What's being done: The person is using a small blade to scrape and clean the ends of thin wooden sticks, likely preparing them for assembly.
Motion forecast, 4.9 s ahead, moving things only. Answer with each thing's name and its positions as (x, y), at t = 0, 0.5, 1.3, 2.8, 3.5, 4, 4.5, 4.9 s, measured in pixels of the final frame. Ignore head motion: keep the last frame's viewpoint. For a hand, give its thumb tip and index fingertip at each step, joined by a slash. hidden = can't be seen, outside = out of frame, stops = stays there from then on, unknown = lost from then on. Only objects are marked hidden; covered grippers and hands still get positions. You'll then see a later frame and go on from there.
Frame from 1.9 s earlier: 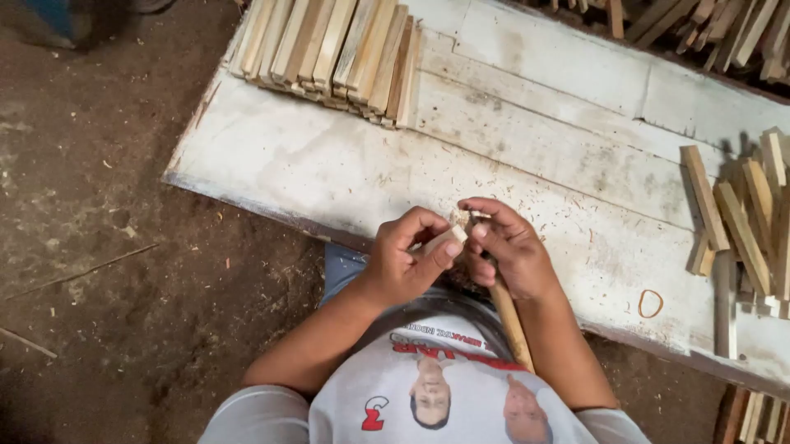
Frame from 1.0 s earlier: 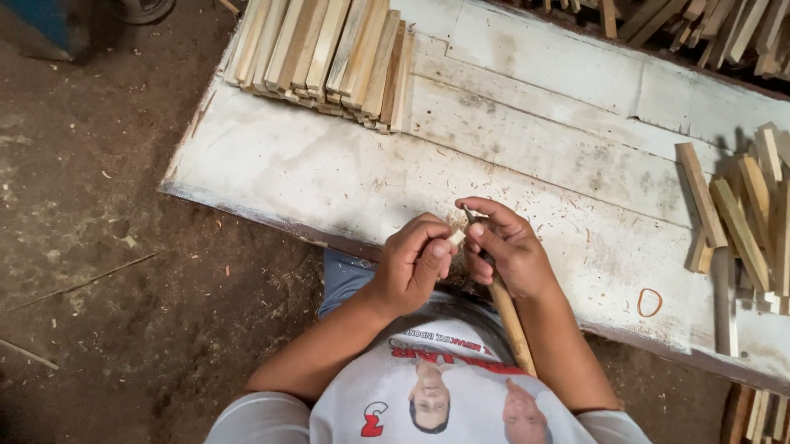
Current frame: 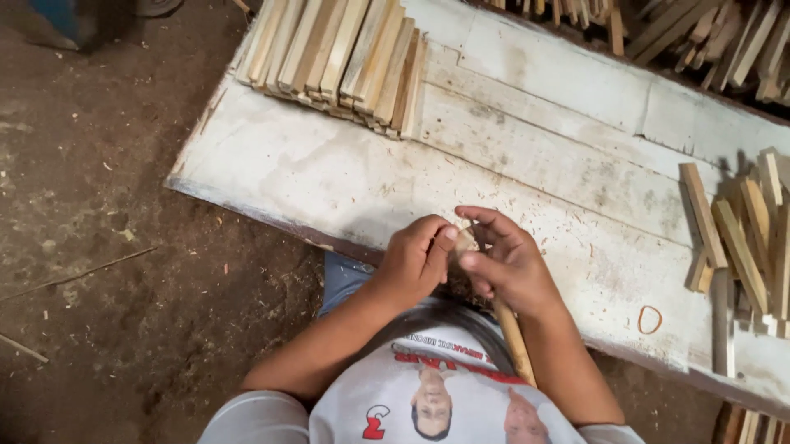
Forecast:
carving knife with long wooden handle: (507, 321) (507, 169) (599, 256) (542, 342) (536, 348) (521, 343) (523, 340) (507, 340)
pale orange-tinted wooden stick: (452, 243) (428, 114) (405, 82) stops
light brown wooden stick: (704, 215) (704, 215) (704, 215) (504, 232) (479, 238) (477, 247) (472, 239) (466, 246)
left hand: (448, 226)/(453, 250) (418, 158)/(410, 150) (520, 175)/(515, 152) (498, 234)/(505, 208) (479, 246)/(495, 229) (478, 252)/(474, 246) (461, 231)/(470, 246) (466, 239)/(466, 258)
right hand: (461, 258)/(460, 212) (452, 64)/(464, 42) (569, 126)/(562, 95) (513, 259)/(509, 217) (516, 273)/(504, 226) (492, 273)/(481, 238) (499, 263)/(488, 221) (479, 271)/(468, 235)

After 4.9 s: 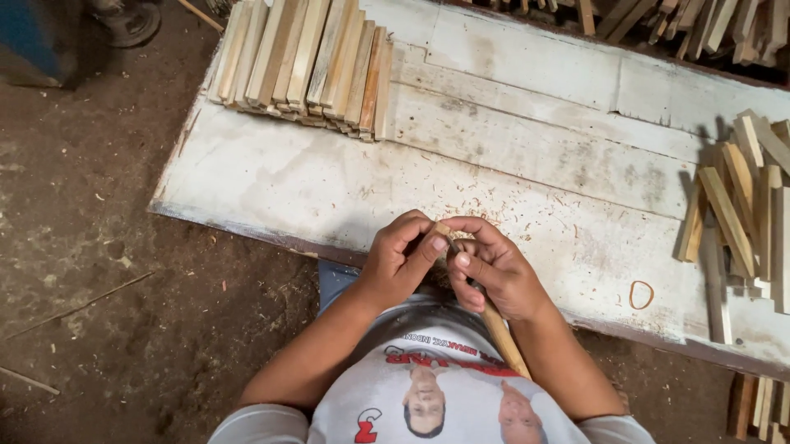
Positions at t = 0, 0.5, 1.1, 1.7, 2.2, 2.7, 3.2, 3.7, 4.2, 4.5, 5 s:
carving knife with long wooden handle: (492, 323) (510, 320) (489, 323) (494, 320) (531, 304) (517, 302) (499, 315) (500, 314) (485, 318) (496, 313) (482, 318)
light brown wooden stick: (437, 234) (430, 235) (430, 240) (381, 247) (430, 252) (436, 225) (436, 222) (422, 227) stops
left hand: (440, 228)/(442, 247) (429, 239)/(436, 240) (420, 232)/(432, 240) (316, 200)/(367, 214) (385, 260)/(393, 246) (451, 235)/(452, 232) (443, 227)/(446, 204) (425, 227)/(435, 223) (427, 231)/(428, 239) (419, 230)/(430, 230) (410, 226)/(425, 230)
right hand: (459, 258)/(445, 224) (486, 243)/(469, 208) (453, 258)/(439, 228) (459, 249)/(443, 223) (490, 243)/(493, 204) (500, 218)/(490, 184) (459, 241)/(449, 206) (469, 241)/(452, 204) (445, 250)/(433, 221) (468, 239)/(452, 207) (444, 253)/(432, 219)

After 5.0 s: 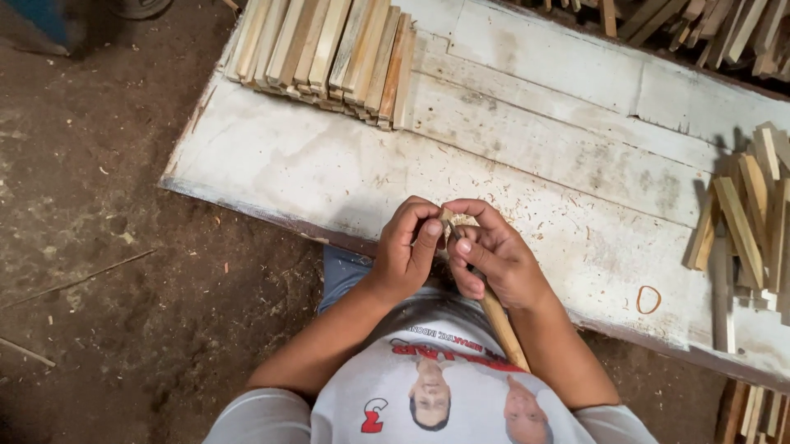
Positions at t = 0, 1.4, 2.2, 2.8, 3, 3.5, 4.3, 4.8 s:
carving knife with long wooden handle: (495, 312) (492, 305) (499, 185) (474, 133) (564, 206) (687, 416) (646, 378) (531, 324)
light brown wooden stick: (442, 223) (432, 229) (417, 133) (390, 57) (404, 55) hidden hidden hidden
yellowish wooden stick: (739, 231) (739, 231) (739, 231) (739, 231) (739, 231) (708, 224) (639, 208) (489, 212)
left hand: (428, 216)/(442, 221) (419, 208)/(437, 231) (416, 188)/(399, 163) (390, 115)/(375, 98) (435, 127)/(418, 109) (733, 263)/(757, 257) (628, 222)/(639, 195) (487, 218)/(499, 190)
right hand: (460, 245)/(450, 210) (458, 240)/(446, 214) (454, 84)/(461, 44) (419, 14)/outside (506, 94)/(506, 53) (753, 348)/(750, 311) (682, 306)/(676, 270) (499, 246)/(497, 205)

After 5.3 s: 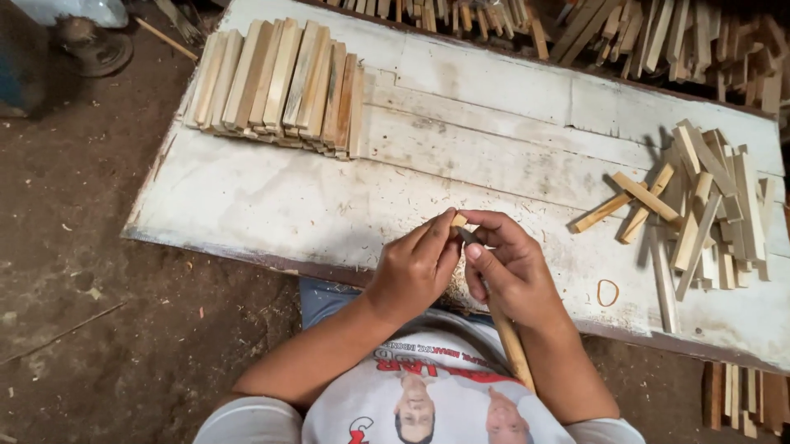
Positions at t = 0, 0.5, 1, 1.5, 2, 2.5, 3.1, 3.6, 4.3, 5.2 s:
carving knife with long wooden handle: (505, 326) (527, 314) (479, 331) (496, 328) (483, 328) (476, 327) (477, 334) (479, 333) (467, 339) (467, 333)
yellowish wooden stick: (453, 226) (427, 247) (426, 243) (424, 248) (420, 250) (403, 242) (421, 252) (409, 283) (409, 261) (407, 255)
left hand: (454, 236)/(457, 209) (444, 244)/(450, 227) (429, 245)/(426, 243) (431, 250)/(429, 253) (425, 250)/(422, 251) (415, 246)/(412, 237) (426, 261)/(410, 247) (430, 260)/(419, 251) (422, 272)/(405, 258) (413, 259)/(408, 253)
right hand: (470, 249)/(462, 215) (521, 228)/(512, 197) (445, 269)/(433, 235) (466, 251)/(451, 226) (449, 260)/(433, 238) (443, 267)/(428, 225) (440, 274)/(428, 241) (442, 271)/(428, 245) (433, 283)/(419, 247) (431, 273)/(417, 244)

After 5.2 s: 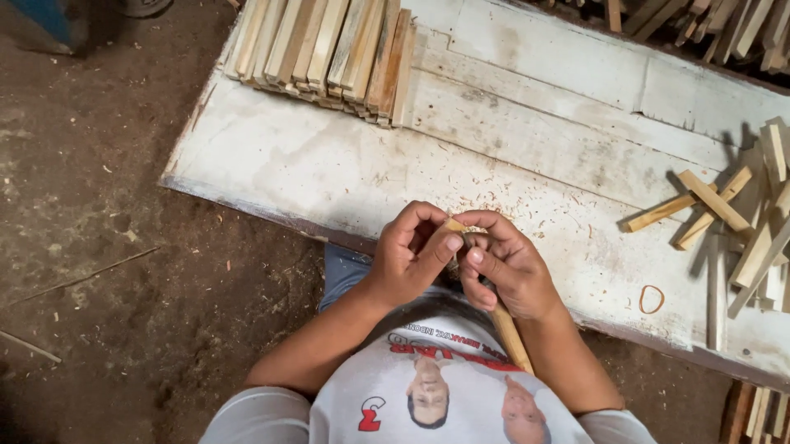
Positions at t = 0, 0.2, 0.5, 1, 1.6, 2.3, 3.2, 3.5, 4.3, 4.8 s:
carving knife with long wooden handle: (502, 321) (503, 321) (506, 315) (517, 312) (519, 315) (511, 318) (503, 320) (499, 319) (510, 313) (498, 319)
yellowish wooden stick: (448, 231) (450, 230) (447, 226) (408, 242) (433, 267) (462, 222) (446, 226) stops
left hand: (453, 235)/(448, 229) (457, 238)/(447, 230) (454, 230)/(447, 227) (360, 196)/(378, 227) (435, 277)/(452, 258) (463, 230)/(469, 205) (450, 230)/(448, 225) (448, 230)/(444, 229) (435, 228)/(451, 229) (434, 225)/(447, 237)
right hand: (471, 253)/(459, 220) (473, 255)/(461, 220) (472, 245)/(459, 219) (486, 231)/(473, 205) (469, 248)/(465, 220) (477, 246)/(473, 208) (471, 254)/(457, 213) (467, 256)/(456, 219) (485, 244)/(470, 208) (462, 255)/(449, 217)

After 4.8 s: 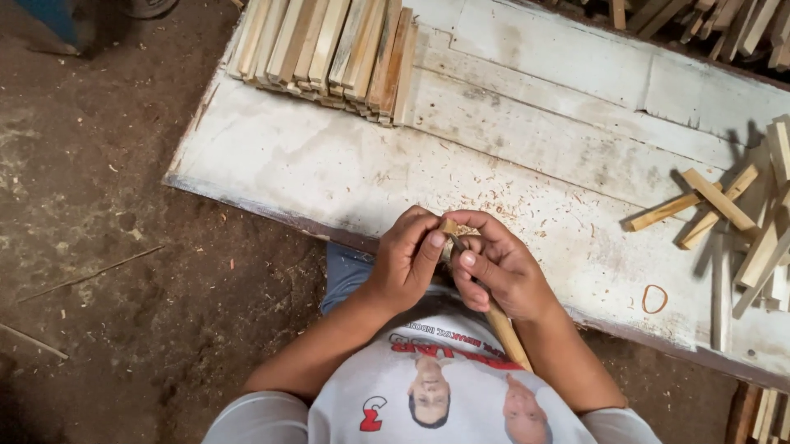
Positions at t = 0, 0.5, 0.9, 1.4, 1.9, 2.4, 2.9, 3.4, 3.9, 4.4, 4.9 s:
carving knife with long wooden handle: (499, 321) (509, 303) (492, 317) (509, 308) (496, 175) (453, 106) (617, 297) (638, 388) (583, 329) (503, 307) (510, 311)
yellowish wooden stick: (444, 232) (447, 255) (435, 233) (435, 231) (419, 127) (375, 37) hidden hidden hidden hidden hidden
golden brown wooden stick: (663, 211) (663, 211) (663, 211) (663, 211) (663, 211) (663, 211) (671, 199) (679, 187) (533, 202) (447, 216) (451, 214)
left hand: (436, 226)/(448, 238) (437, 248)/(456, 258) (420, 216)/(431, 232) (425, 212)/(437, 241) (416, 173)/(404, 147) (372, 75)/(369, 94) (560, 201)/(558, 194) (676, 219)/(673, 206) (525, 205)/(531, 202) (451, 219)/(458, 211) (454, 223)/(457, 199)
right hand: (463, 257)/(450, 219) (483, 228)/(471, 205) (457, 258)/(442, 219) (473, 236)/(465, 201) (446, 70)/(450, 38) outside (643, 200)/(627, 162) (702, 319)/(678, 284) (584, 250)/(575, 213) (470, 238)/(461, 198) (474, 233)/(463, 201)

